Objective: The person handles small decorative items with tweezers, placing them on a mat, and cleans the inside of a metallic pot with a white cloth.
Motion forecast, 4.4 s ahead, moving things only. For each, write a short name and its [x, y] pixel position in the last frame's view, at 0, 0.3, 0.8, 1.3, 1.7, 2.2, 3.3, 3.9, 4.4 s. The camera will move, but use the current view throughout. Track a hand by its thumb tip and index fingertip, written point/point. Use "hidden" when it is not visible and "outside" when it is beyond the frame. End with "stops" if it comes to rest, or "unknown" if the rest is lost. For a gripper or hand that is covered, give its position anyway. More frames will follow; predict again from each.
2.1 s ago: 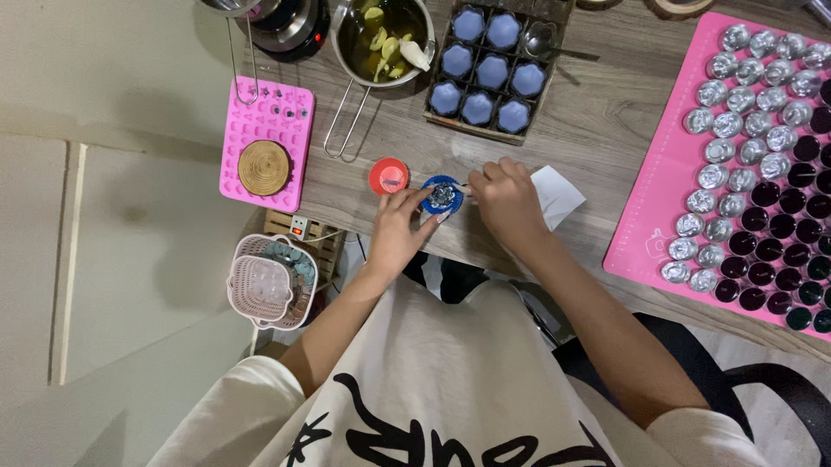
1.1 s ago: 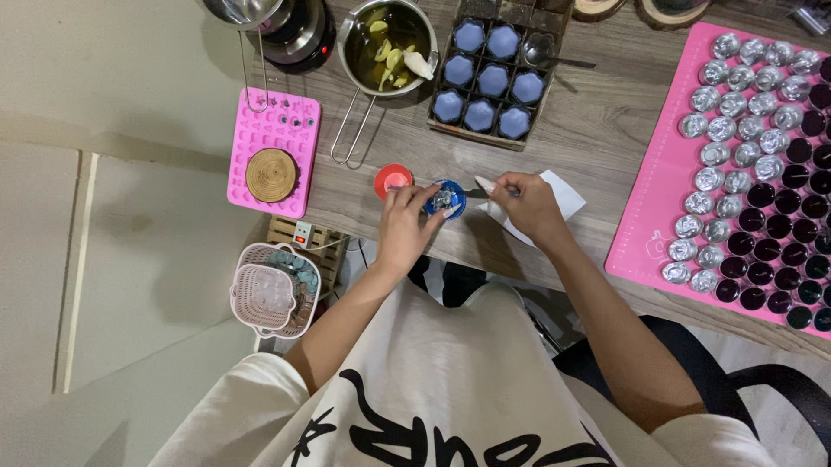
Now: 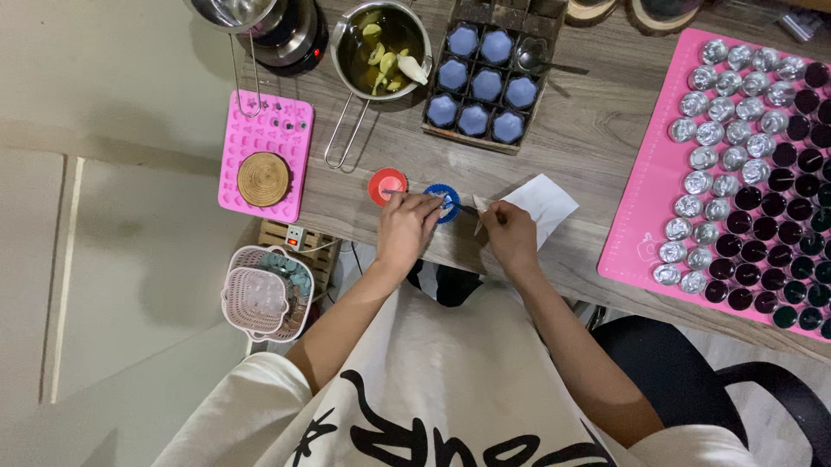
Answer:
left hand: [437, 213]/[439, 200] [435, 213]/[439, 201] [433, 216]/[439, 204] [432, 205]/[438, 197] [430, 197]/[430, 192] stops

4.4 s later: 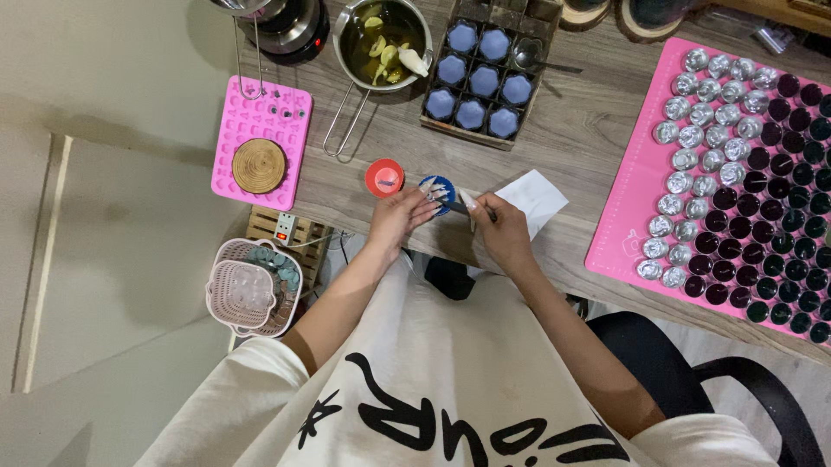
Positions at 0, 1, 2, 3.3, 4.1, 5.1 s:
black curved tweezers: [473, 208] [483, 203] [486, 169] [458, 190] [449, 204] [445, 215]
round metal wick tab: hidden hidden [402, 138] [370, 130] [360, 129] [371, 130]
round metal wick tab: hidden hidden [389, 163] [364, 157] [358, 158] [367, 162]
round metal wick tab: hidden hidden [393, 187] [368, 179] [361, 178] [369, 188]
left hand: [421, 189]/[428, 191] [416, 176]/[433, 176] [339, 125]/[429, 102] [288, 123]/[398, 84] [269, 124]/[388, 82] [272, 119]/[401, 82]
right hand: [472, 205]/[473, 213] [497, 204]/[492, 221] [501, 190]/[511, 189] [474, 211]/[480, 201] [471, 221]/[479, 215] [474, 239]/[477, 225]

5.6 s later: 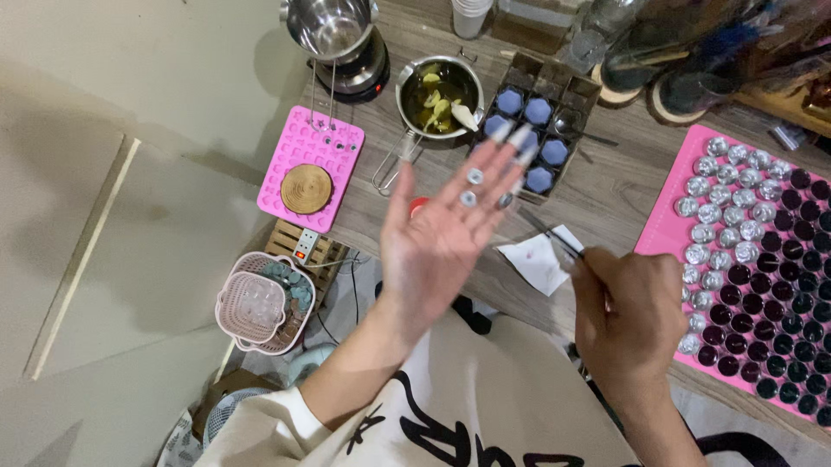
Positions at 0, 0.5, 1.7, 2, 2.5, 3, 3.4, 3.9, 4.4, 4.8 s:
black curved tweezers: [556, 237] [501, 256] [494, 242] [495, 243] [518, 236] [495, 239] [449, 221] [445, 220] [461, 205] [411, 204]
round metal wick tab: [475, 176] [407, 174] [451, 196] [454, 197] [378, 185] hidden hidden hidden hidden [382, 157]
round metal wick tab: [467, 198] [405, 193] [446, 216] [448, 217] [486, 212] hidden hidden hidden hidden hidden
short candle wick: hidden hidden hidden hidden hidden hidden [421, 219] [428, 216] [433, 178] [379, 183]
left hand: [408, 161]/[501, 142] [342, 168]/[419, 145] [382, 185]/[469, 166] [385, 185]/[473, 167] [354, 181]/[382, 153] [312, 190]/[323, 165] [316, 190]/[335, 172] [326, 160]/[348, 151] [354, 148]/[375, 151] [366, 151]/[387, 153]
right hand: [574, 266]/[583, 263] [507, 267]/[511, 266] [510, 263]/[519, 258] [507, 262]/[519, 258] [530, 251]/[532, 254] [495, 249]/[501, 249] [453, 230]/[457, 229] [460, 232]/[460, 225] [476, 226]/[467, 232] [433, 222]/[422, 241]

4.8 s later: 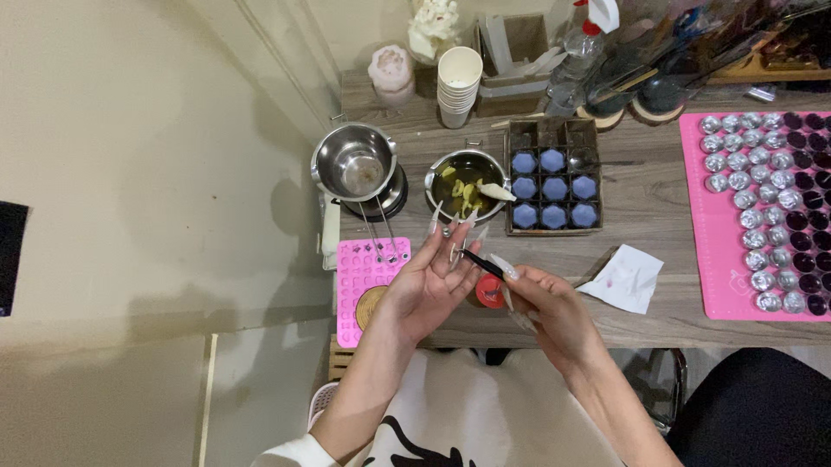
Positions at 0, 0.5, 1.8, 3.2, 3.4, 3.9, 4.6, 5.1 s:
black curved tweezers: [487, 265] [487, 262] [495, 258] [493, 259] [516, 255] [505, 259] [575, 262] [700, 273]
round metal wick tab: [447, 232] [454, 238] [461, 242] [459, 242] [460, 241] [463, 240] [536, 241] [650, 253]
short candle wick: [454, 256] [453, 246] [461, 245] [459, 242] hidden hidden hidden [656, 252]
left hand: [433, 232]/[448, 228] [439, 238]/[460, 234] [448, 241]/[464, 236] [446, 241]/[462, 239] [437, 242]/[445, 232] [457, 250]/[459, 236] [527, 265]/[523, 230] [625, 274]/[638, 242]
right hand: [513, 274]/[509, 294] [514, 270]/[509, 289] [522, 266]/[522, 289] [522, 274]/[517, 289] [538, 273]/[535, 280] [516, 274]/[527, 269] [597, 283]/[601, 290] [727, 298]/[730, 304]

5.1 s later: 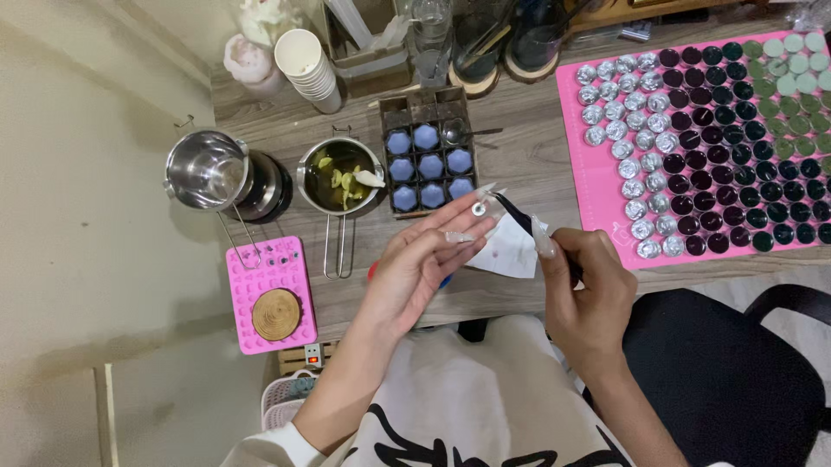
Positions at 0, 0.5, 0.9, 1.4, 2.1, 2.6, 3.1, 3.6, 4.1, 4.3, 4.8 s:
black curved tweezers: [522, 221] [538, 220] [443, 190] [392, 168] [378, 161] [347, 196] [348, 193] [350, 192] [354, 193] [361, 190] [600, 148]
round metal wick tab: [479, 209] [498, 210] hidden hidden [312, 205] [310, 194] [310, 190] [312, 188] [314, 185] [320, 181] [576, 113]
short candle wick: [480, 208] [499, 208] hidden hidden hidden [311, 193] [310, 188] [313, 187] [315, 184] [323, 180] hidden
left hand: [452, 237]/[474, 199] [477, 236]/[491, 200] [350, 248]/[361, 230] [285, 268]/[300, 254] [290, 224]/[307, 204] [282, 210]/[307, 192] [282, 205]/[306, 188] [281, 203]/[308, 188] [280, 196]/[314, 185] [285, 195]/[319, 183] [364, 199]/[393, 187]
right hand: [546, 242]/[552, 247] [567, 240]/[574, 240] [465, 204]/[469, 207] [394, 174]/[397, 174] [404, 174]/[405, 183] [372, 205]/[379, 207] [373, 202]/[379, 204] [376, 203]/[380, 203] [381, 204]/[385, 204] [383, 200]/[394, 204] [612, 171]/[608, 184]

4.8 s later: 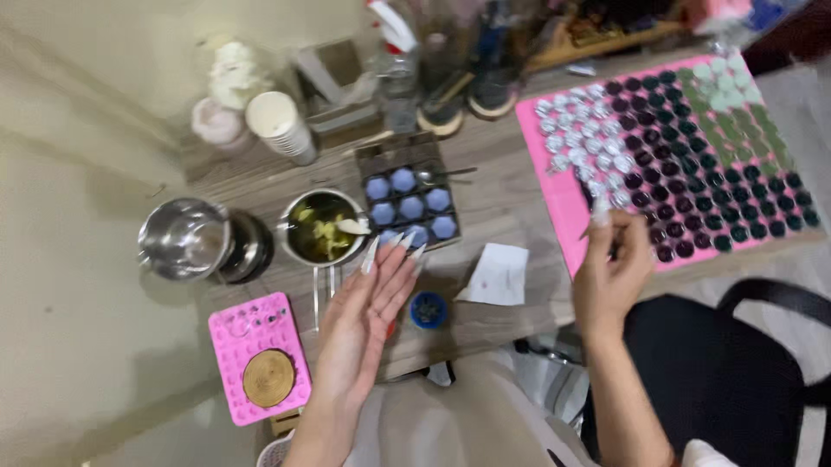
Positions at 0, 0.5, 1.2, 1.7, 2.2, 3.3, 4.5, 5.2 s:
black curved tweezers: [587, 195] [733, 204] [710, 156] [754, 167] [709, 159] [688, 156] [694, 153] [698, 153]
left hand: [365, 268]/[391, 250] [533, 279]/[519, 255] [533, 307]/[514, 265] [530, 312]/[513, 268] [528, 313]/[513, 266] [537, 309]/[519, 263] stops
right hand: [601, 216]/[599, 227] [741, 220]/[726, 234] [716, 165]/[711, 173] [758, 179]/[754, 184] [715, 171]/[715, 169] [694, 167]/[695, 168] [697, 157]/[701, 162] [703, 153]/[705, 162]

